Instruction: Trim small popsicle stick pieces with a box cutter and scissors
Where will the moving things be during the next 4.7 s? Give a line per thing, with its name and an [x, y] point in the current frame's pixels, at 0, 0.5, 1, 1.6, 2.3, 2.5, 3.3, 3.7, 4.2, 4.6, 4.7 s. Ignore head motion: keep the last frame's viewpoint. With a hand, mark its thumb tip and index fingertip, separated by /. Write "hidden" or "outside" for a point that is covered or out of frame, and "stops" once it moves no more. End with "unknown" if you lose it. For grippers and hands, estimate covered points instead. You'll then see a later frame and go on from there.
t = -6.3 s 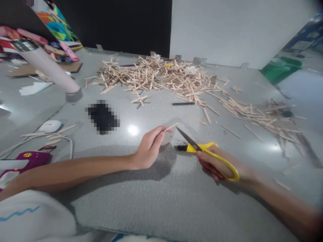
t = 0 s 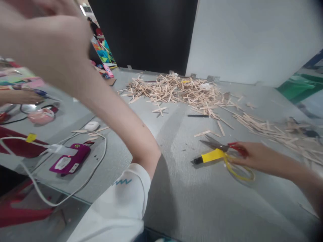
red and yellow handled scissors: [226, 151] [230, 151] [230, 151] [230, 151] [230, 151] [230, 151] [228, 144] [234, 178] [226, 170] [220, 169] [219, 170]
short popsicle stick piece: [203, 133] [203, 133] [203, 133] [203, 133] [203, 133] [203, 133] [199, 126] [196, 120] [196, 117] [189, 112] [191, 115]
right hand: [227, 157]/[236, 154] [153, 144]/[171, 112] [146, 137]/[161, 120] [147, 151]/[150, 156] [142, 147]/[155, 113] unknown

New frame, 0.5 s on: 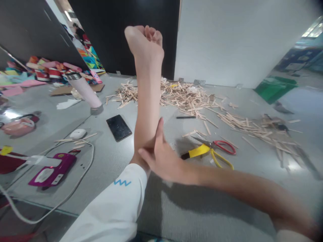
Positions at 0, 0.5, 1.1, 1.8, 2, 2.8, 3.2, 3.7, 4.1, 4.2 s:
red and yellow handled scissors: [212, 147] [212, 147] [212, 147] [212, 147] [212, 147] [213, 142] [207, 170] [202, 164] [197, 163] [198, 165]
short popsicle stick piece: [190, 134] [190, 134] [190, 134] [190, 134] [190, 134] [183, 127] [178, 122] [175, 119] [170, 115] [172, 117]
right hand: [140, 147]/[157, 116] [132, 140]/[149, 123] [135, 155]/[140, 160] [128, 150]/[141, 117] unknown

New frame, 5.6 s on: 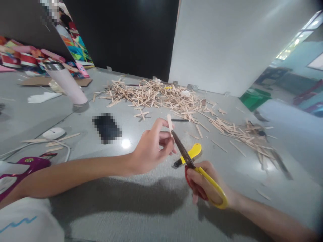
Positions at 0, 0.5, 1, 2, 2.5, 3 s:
red and yellow handled scissors: [192, 167] [190, 161] [187, 161] stops
left hand: [174, 141]/[170, 133] [176, 138]/[172, 130] [171, 143]/[173, 135] [170, 139]/[178, 130] [170, 138]/[177, 130] [165, 138]/[176, 136]
right hand: [184, 169]/[195, 189] [184, 164]/[190, 179] [181, 162]/[188, 176] [183, 161]/[188, 176] [184, 162]/[186, 175] [182, 162]/[189, 177]

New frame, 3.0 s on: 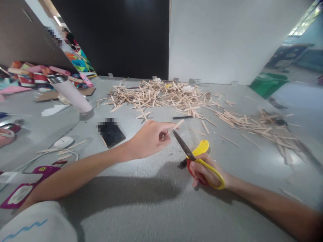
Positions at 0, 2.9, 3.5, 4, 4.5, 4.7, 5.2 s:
red and yellow handled scissors: [194, 159] [191, 164] [194, 165] [194, 166] [194, 163] stops
short popsicle stick piece: [176, 126] [169, 137] [173, 136] [172, 132] [174, 128] [174, 128] [178, 126]
left hand: [168, 137]/[179, 134] [169, 122]/[156, 133] [175, 123]/[167, 137] [177, 125]/[178, 138] [178, 141]/[183, 132] [177, 139]/[183, 132] [172, 134]/[173, 141]
right hand: [187, 162]/[197, 178] [184, 173]/[193, 179] [186, 169]/[195, 178] [187, 170]/[199, 184] [186, 165]/[198, 180] [186, 166]/[198, 181] [187, 165]/[201, 187]

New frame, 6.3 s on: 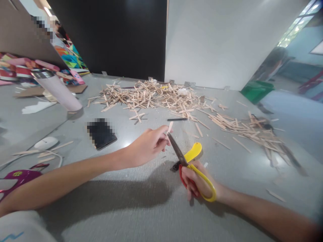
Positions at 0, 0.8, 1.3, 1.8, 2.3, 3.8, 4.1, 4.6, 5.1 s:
red and yellow handled scissors: [186, 165] [186, 163] [184, 165] [186, 165] [186, 164] [187, 167] [193, 162] [192, 168] [193, 168]
short popsicle stick piece: [170, 129] [169, 130] [166, 127] [165, 129] [167, 130] [167, 130] [161, 125] [164, 125] [165, 127]
left hand: [168, 140]/[172, 137] [164, 140]/[165, 144] [165, 137]/[164, 136] [166, 139]/[164, 137] [167, 141]/[164, 138] [162, 142]/[161, 141] [160, 138]/[156, 134] [168, 141]/[163, 134] [167, 142]/[165, 135]
right hand: [177, 169]/[189, 185] [179, 167]/[194, 187] [180, 167]/[189, 187] [181, 167]/[188, 187] [179, 167]/[189, 187] [179, 171]/[198, 193] [183, 164]/[201, 190] [185, 170]/[200, 199] [183, 173]/[199, 197]

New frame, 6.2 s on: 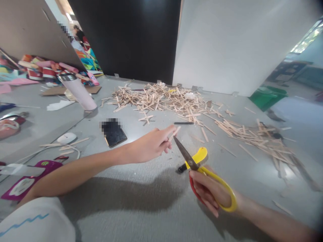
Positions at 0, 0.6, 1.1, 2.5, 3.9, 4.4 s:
red and yellow handled scissors: [195, 168] [195, 162] [195, 167] [190, 162] [185, 167] [184, 166]
short popsicle stick piece: [174, 133] [173, 130] [175, 132] [171, 131] [170, 129] [169, 125]
left hand: [171, 142]/[175, 140] [173, 139]/[175, 135] [173, 142]/[179, 138] [169, 140]/[168, 137] [170, 129]/[166, 138] [172, 134]/[167, 135]
right hand: [188, 171]/[203, 194] [193, 161]/[196, 188] [190, 167]/[201, 195] [187, 161]/[194, 183] [180, 169]/[187, 185] [179, 169]/[188, 187]

